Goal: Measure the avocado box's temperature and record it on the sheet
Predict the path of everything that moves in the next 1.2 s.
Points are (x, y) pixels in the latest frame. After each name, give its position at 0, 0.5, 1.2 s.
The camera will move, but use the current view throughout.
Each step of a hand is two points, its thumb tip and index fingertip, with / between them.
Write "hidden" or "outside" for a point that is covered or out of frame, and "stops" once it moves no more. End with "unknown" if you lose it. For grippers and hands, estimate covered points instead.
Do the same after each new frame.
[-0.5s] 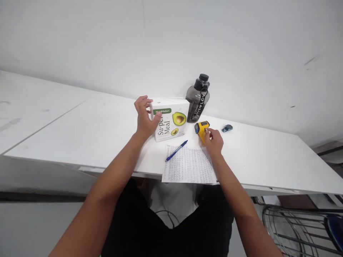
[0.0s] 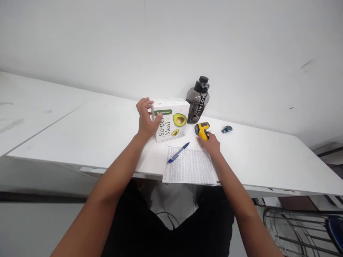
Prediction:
right hand: (198, 136)/(206, 132) (202, 133)/(205, 131) (204, 139)/(198, 135)

